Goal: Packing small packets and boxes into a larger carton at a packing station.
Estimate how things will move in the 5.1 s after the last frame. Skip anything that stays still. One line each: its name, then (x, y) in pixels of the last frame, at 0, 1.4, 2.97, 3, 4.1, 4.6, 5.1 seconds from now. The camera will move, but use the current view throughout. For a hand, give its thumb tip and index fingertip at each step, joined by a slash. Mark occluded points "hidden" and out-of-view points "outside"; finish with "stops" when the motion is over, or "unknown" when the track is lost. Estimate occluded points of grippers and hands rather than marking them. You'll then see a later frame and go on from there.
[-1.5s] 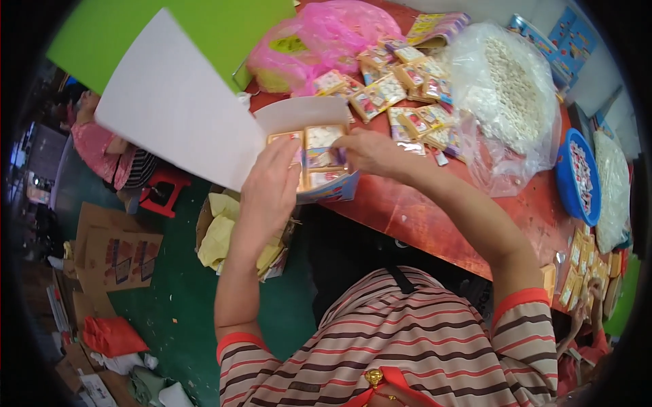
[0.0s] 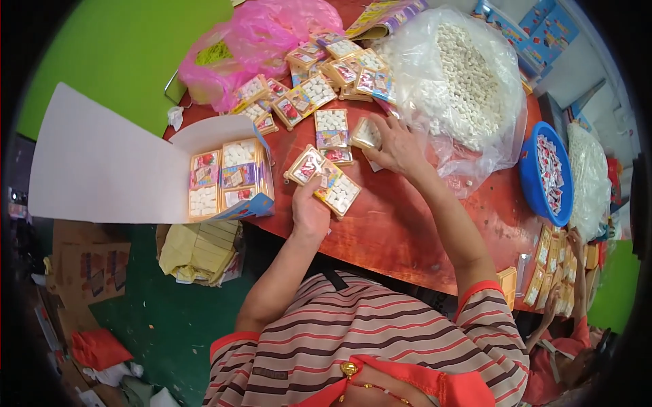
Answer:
candy tray packet with yellow band: (324, 181) (341, 191) (323, 206) stops
candy tray packet with loose purple band: (368, 135) (385, 175) (394, 220) (394, 220) (383, 223) (384, 228) (391, 236)
left hand: (315, 174)/(318, 160) (324, 199)/(306, 169) (375, 212)/(377, 195) (375, 212)/(377, 195) (369, 211)/(375, 198) (373, 218)/(378, 205) (380, 230)/(384, 213)
right hand: (365, 154)/(371, 117) (401, 152)/(369, 153) (413, 193)/(385, 188) (412, 194)/(384, 189) (394, 226)/(395, 221) (392, 248)/(391, 230) (401, 234)/(394, 233)

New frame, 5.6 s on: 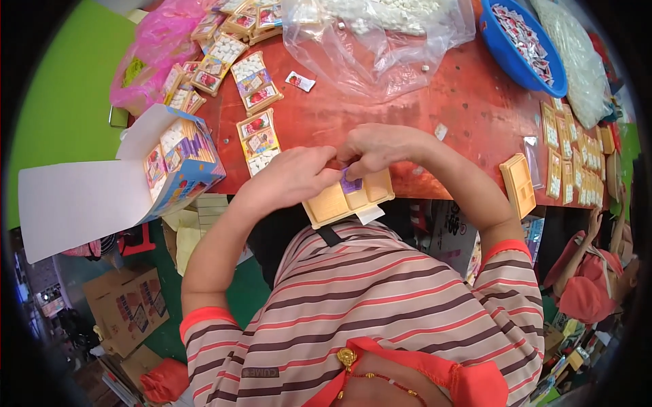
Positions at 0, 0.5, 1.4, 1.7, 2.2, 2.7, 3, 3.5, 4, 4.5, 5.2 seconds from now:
candy tray packet with loose purple band: (348, 193) (352, 199) (361, 189) (354, 188) (353, 182) (345, 182) (345, 187) (340, 181) (356, 194) (351, 191) (339, 191)
left hand: (333, 174)/(335, 156) (343, 183)/(354, 181) (347, 188)/(353, 171) (348, 183)/(354, 164) (346, 177)/(349, 160) (339, 174)/(341, 158) (335, 175)/(343, 162) (339, 175)/(341, 161) (350, 181)/(351, 159) (349, 187)/(344, 164) (337, 198)/(319, 153)
right hand: (354, 177)/(354, 170) (352, 183)/(346, 176) (373, 190)/(371, 166) (368, 192)/(360, 165) (376, 170)/(377, 166) (359, 188)/(362, 183) (361, 198)/(359, 185) (356, 206)/(350, 185) (359, 174)/(359, 160) (348, 175)/(346, 160) (346, 185)/(337, 162)

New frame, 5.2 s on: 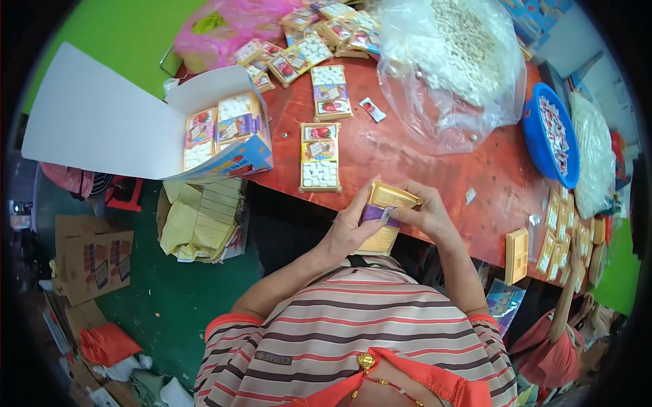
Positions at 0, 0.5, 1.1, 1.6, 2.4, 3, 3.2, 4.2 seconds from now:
candy tray packet with yellow band: (320, 157) (320, 157) (320, 157) (320, 157) (320, 157) (320, 157) (359, 192) (356, 138)
candy tray packet with loose purple band: (382, 217) (324, 136) (334, 158) (338, 159) (338, 159) (338, 159) (359, 173) (363, 146)
candy tray packet with purple band: (330, 92) (330, 92) (330, 92) (330, 91) (401, 117) (344, 159) (355, 158) (374, 152)
left hand: (380, 223)/(373, 178) (283, 182)/(274, 159) (317, 180)/(312, 157) (326, 185)/(318, 159) (315, 180)/(310, 154) (322, 170)/(320, 148) (337, 166)/(335, 145) (353, 164)/(337, 125)
right hand: (391, 214)/(388, 191) (343, 142)/(333, 127) (350, 199)/(322, 168) (334, 99)/(349, 75) (429, 115)/(394, 95) (351, 166)/(373, 132) (360, 165)/(381, 134) (371, 172)/(398, 116)

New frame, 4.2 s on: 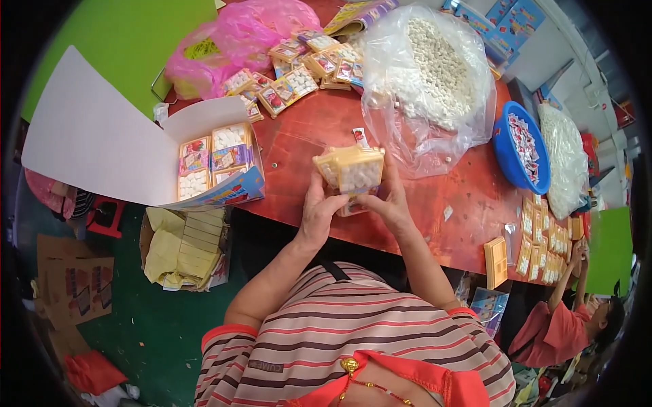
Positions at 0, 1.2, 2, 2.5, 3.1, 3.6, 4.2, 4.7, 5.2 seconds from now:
blue display carton with white lid: (206, 160) (206, 160) (206, 160) (206, 160) (206, 160) (206, 160) (206, 160) (202, 171) (221, 160)
candy tray packet with yellow band: (342, 168) (308, 178) (317, 168) (347, 167) (362, 167) (356, 180) (304, 179) hidden hidden
candy tray packet with loose purple band: (349, 175) (326, 195) (325, 184) (342, 191) (359, 182) (361, 190) (342, 179) hidden hidden
candy tray packet with purple band: (359, 180) (318, 202) (326, 192) (343, 199) (362, 194) (362, 200) (344, 185) hidden hidden
candy tray packet with yellow band: (287, 90) (283, 96) (401, 135) (366, 201) (367, 204) (364, 209) (354, 192) (198, 140) (231, 178)
left hand: (341, 192)/(324, 155) (317, 205)/(322, 176) (324, 194)/(319, 168) (348, 198)/(344, 176) (363, 224)/(352, 179) (355, 230)/(344, 186) (318, 243)/(281, 191) (164, 216)/(146, 197) (212, 221)/(195, 187)
right hand: (358, 198)/(380, 145) (300, 97)/(283, 82) (406, 152)/(410, 138) (376, 204)/(372, 184) (368, 213)/(384, 166) (358, 229)/(359, 186) (359, 201)/(351, 161) (195, 133)/(199, 133) (192, 163)/(195, 162)

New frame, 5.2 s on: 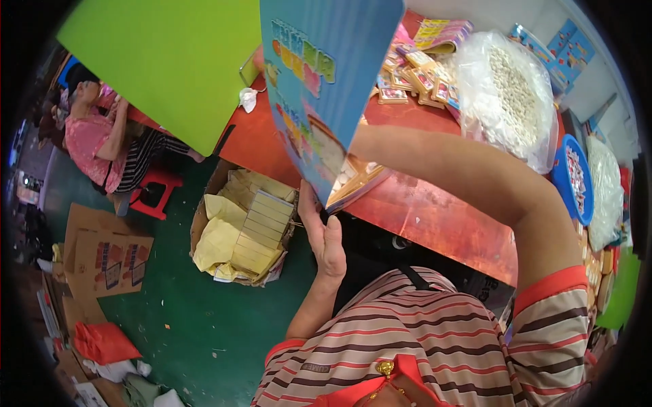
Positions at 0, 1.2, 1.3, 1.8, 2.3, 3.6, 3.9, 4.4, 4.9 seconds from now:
blue display carton with white lid: (331, 158) (321, 165) (314, 167) (320, 178) (331, 195) (320, 158) stops
candy tray packet with yellow band: (351, 178) (324, 165) (324, 165) (324, 165) (324, 165) hidden hidden hidden hidden
candy tray packet with yellow band: (337, 85) (337, 85) (337, 85) (337, 85) (278, 118) (319, 156) (318, 166) (314, 168) (314, 163)
pink plastic bag: (399, 51) (340, 43) (328, 46) stops
left hand: (335, 219)/(310, 181) (298, 237)/(285, 221) (292, 241)/(279, 226) (269, 232)/(256, 225) (260, 234)/(254, 229) (313, 195)/(284, 165) (310, 196)/(287, 163) stops
right hand: (305, 155)/(303, 155) (350, 92)/(346, 88) (334, 88)/(334, 91) (306, 106)/(296, 106) (306, 130)/(274, 108) (341, 161)/(335, 124) (332, 186)/(313, 152) (309, 162)/(303, 130) (308, 136)/(287, 112)

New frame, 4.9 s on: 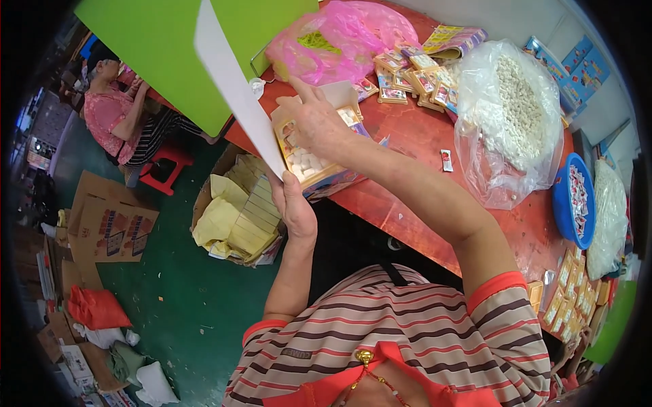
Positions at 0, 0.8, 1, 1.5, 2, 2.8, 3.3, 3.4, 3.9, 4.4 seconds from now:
candy tray packet with blue band: (446, 98) (446, 98) (446, 98) (446, 98) (448, 101) (418, 127) (400, 132) (400, 132) (407, 140) (403, 156)
candy tray packet with yellow band: hidden hidden hidden hidden hidden (432, 89) (435, 88) (438, 84) (415, 137) (417, 144)
left hand: (286, 172)/(273, 145) (265, 172)/(272, 150) (275, 175)/(268, 148) (278, 197)/(254, 179) (408, 199)/(409, 178) (389, 116)/(404, 109) (377, 121)/(386, 113) (376, 120)/(386, 112) (386, 125)/(397, 117) (386, 145)/(397, 136)
right hand: (299, 124)/(282, 102) (307, 179)/(289, 146) (300, 170)/(287, 145) (328, 122)/(324, 105) (442, 112)/(447, 93) (430, 100)/(425, 78) (434, 85)/(431, 74) (435, 84)/(433, 72) (409, 118)/(401, 114) (364, 103)/(344, 91)

